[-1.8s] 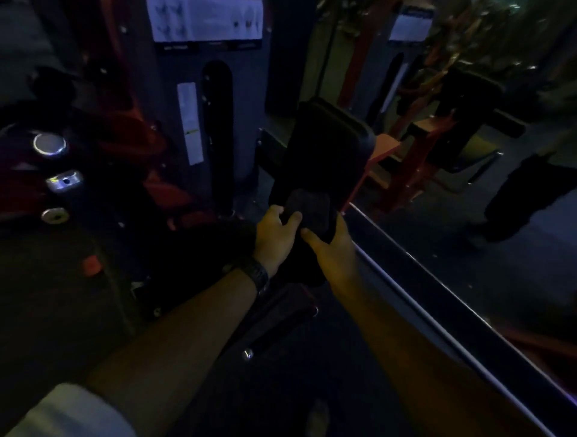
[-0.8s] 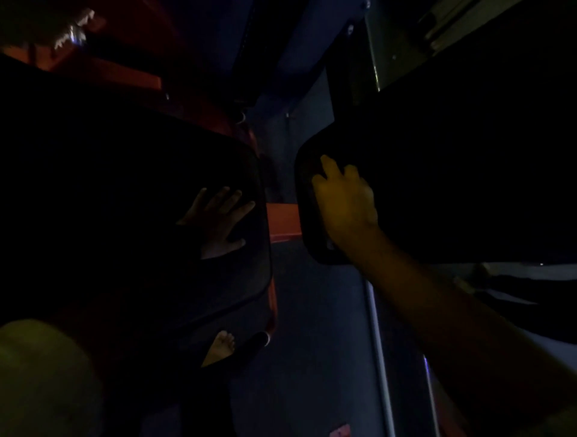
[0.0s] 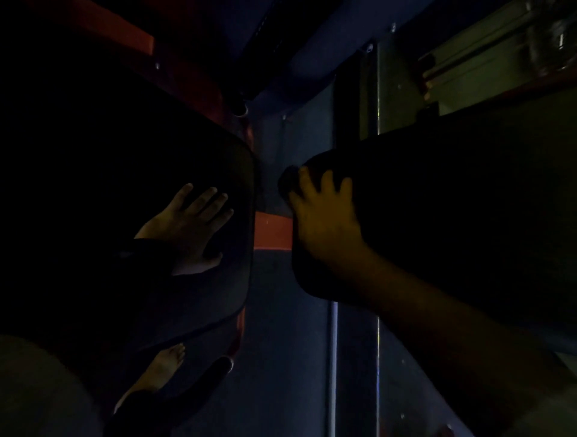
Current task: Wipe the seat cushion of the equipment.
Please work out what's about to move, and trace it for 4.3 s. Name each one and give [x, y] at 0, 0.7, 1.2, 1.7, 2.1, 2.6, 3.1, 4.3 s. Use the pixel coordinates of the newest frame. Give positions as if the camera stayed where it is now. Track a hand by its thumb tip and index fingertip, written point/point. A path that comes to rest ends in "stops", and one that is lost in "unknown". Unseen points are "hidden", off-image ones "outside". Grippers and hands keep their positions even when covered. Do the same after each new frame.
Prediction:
dark wiping cloth: [305, 187] [307, 167] [318, 157] [296, 221] [301, 218] [293, 279] [317, 183] [321, 153]
right hand: [303, 210]/[296, 181] [305, 190]/[300, 155] [310, 184]/[309, 150] [303, 236]/[295, 210] [305, 249]/[294, 226] [305, 306]/[295, 287] [310, 229]/[300, 198] [308, 194]/[305, 161]

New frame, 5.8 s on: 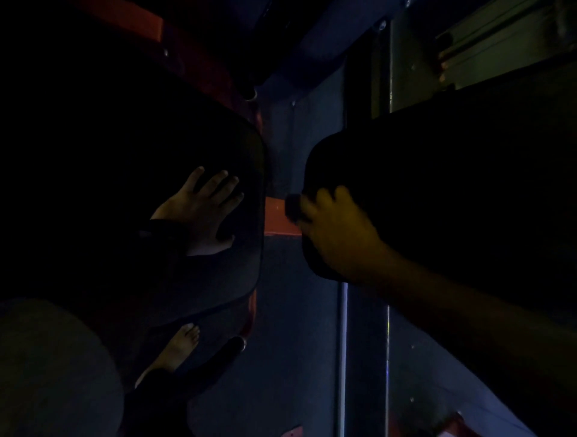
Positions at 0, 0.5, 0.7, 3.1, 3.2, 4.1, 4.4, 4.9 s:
dark wiping cloth: [305, 206] [304, 165] [307, 155] hidden hidden [318, 169] [311, 168] [329, 128]
right hand: [309, 233]/[296, 214] [309, 186]/[302, 158] [303, 175]/[302, 150] unknown

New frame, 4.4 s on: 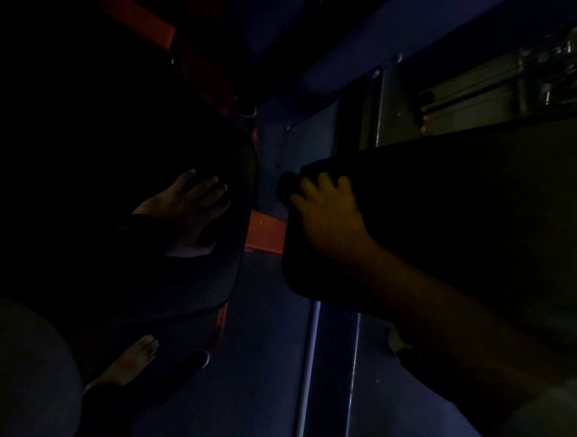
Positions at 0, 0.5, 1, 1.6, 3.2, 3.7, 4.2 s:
dark wiping cloth: [300, 187] [322, 152] [387, 137] [393, 131] hidden hidden [289, 238]
right hand: [303, 212]/[294, 188] [314, 187]/[314, 164] [353, 173]/[363, 133] [360, 177]/[370, 134] unknown

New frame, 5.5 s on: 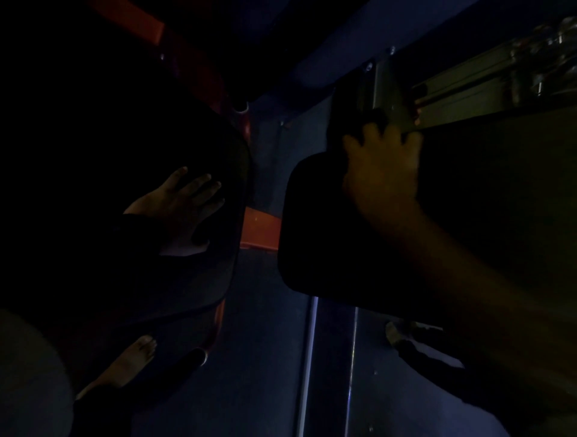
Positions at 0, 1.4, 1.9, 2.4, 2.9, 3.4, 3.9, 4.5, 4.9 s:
dark wiping cloth: [371, 131] hidden hidden [326, 235] [312, 196] [393, 143] [426, 139] [431, 223] [422, 259]

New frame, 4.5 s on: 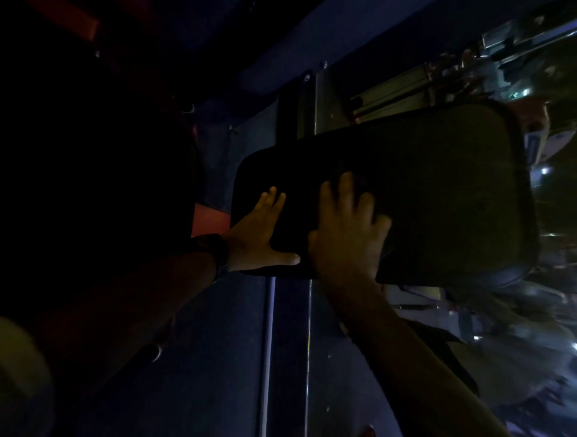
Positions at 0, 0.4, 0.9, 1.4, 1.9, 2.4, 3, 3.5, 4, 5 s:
dark wiping cloth: [350, 200] [345, 230] [353, 233] [344, 144] [331, 123] [333, 147] [361, 181] [328, 238] [357, 238] [353, 172]
left hand: [299, 260]/[285, 191] [302, 266]/[282, 195] [307, 266]/[282, 196] [305, 254]/[284, 188] [300, 254]/[282, 187] [302, 254]/[284, 187] [305, 259]/[284, 191] [307, 260]/[285, 194] [305, 261]/[283, 194] [315, 251]/[288, 192]
right hand: [310, 227]/[326, 175] [314, 264]/[322, 211] [318, 269]/[331, 218] [320, 179]/[331, 133] [308, 158]/[315, 119] [311, 181]/[312, 136] [323, 209]/[338, 159] [306, 265]/[312, 214] [323, 273]/[340, 220] [322, 204]/[327, 156]

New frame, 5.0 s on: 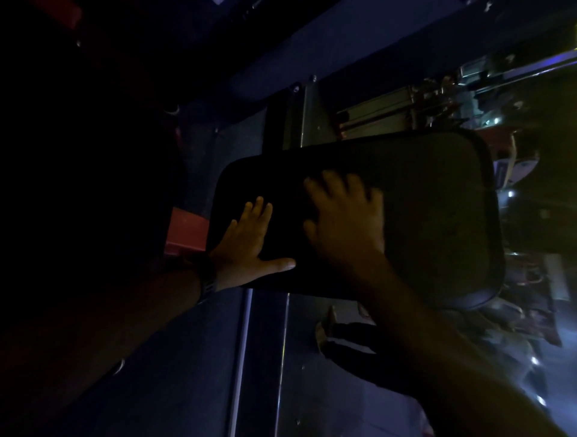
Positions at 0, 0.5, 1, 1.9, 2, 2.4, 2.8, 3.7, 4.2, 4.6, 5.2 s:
dark wiping cloth: [335, 187] [312, 175] [330, 138] [348, 187] [340, 200] [383, 203] [361, 250] [430, 227] [448, 208] [424, 195] [415, 149]
left hand: [293, 264]/[269, 202] [294, 262]/[270, 200] [292, 263]/[271, 201] [298, 265]/[276, 201] [299, 265]/[277, 201] [300, 266]/[278, 201] [302, 266]/[281, 205] [320, 270]/[293, 205] [324, 277]/[298, 208] stops
right hand: [303, 217]/[310, 169] [294, 200]/[296, 156] [308, 179]/[314, 132] [308, 220]/[316, 171] [307, 230]/[314, 179] [335, 231]/[363, 185] [319, 280]/[346, 229] [380, 275]/[406, 226] [403, 249]/[444, 200] [391, 232]/[410, 179] [392, 183]/[413, 132]

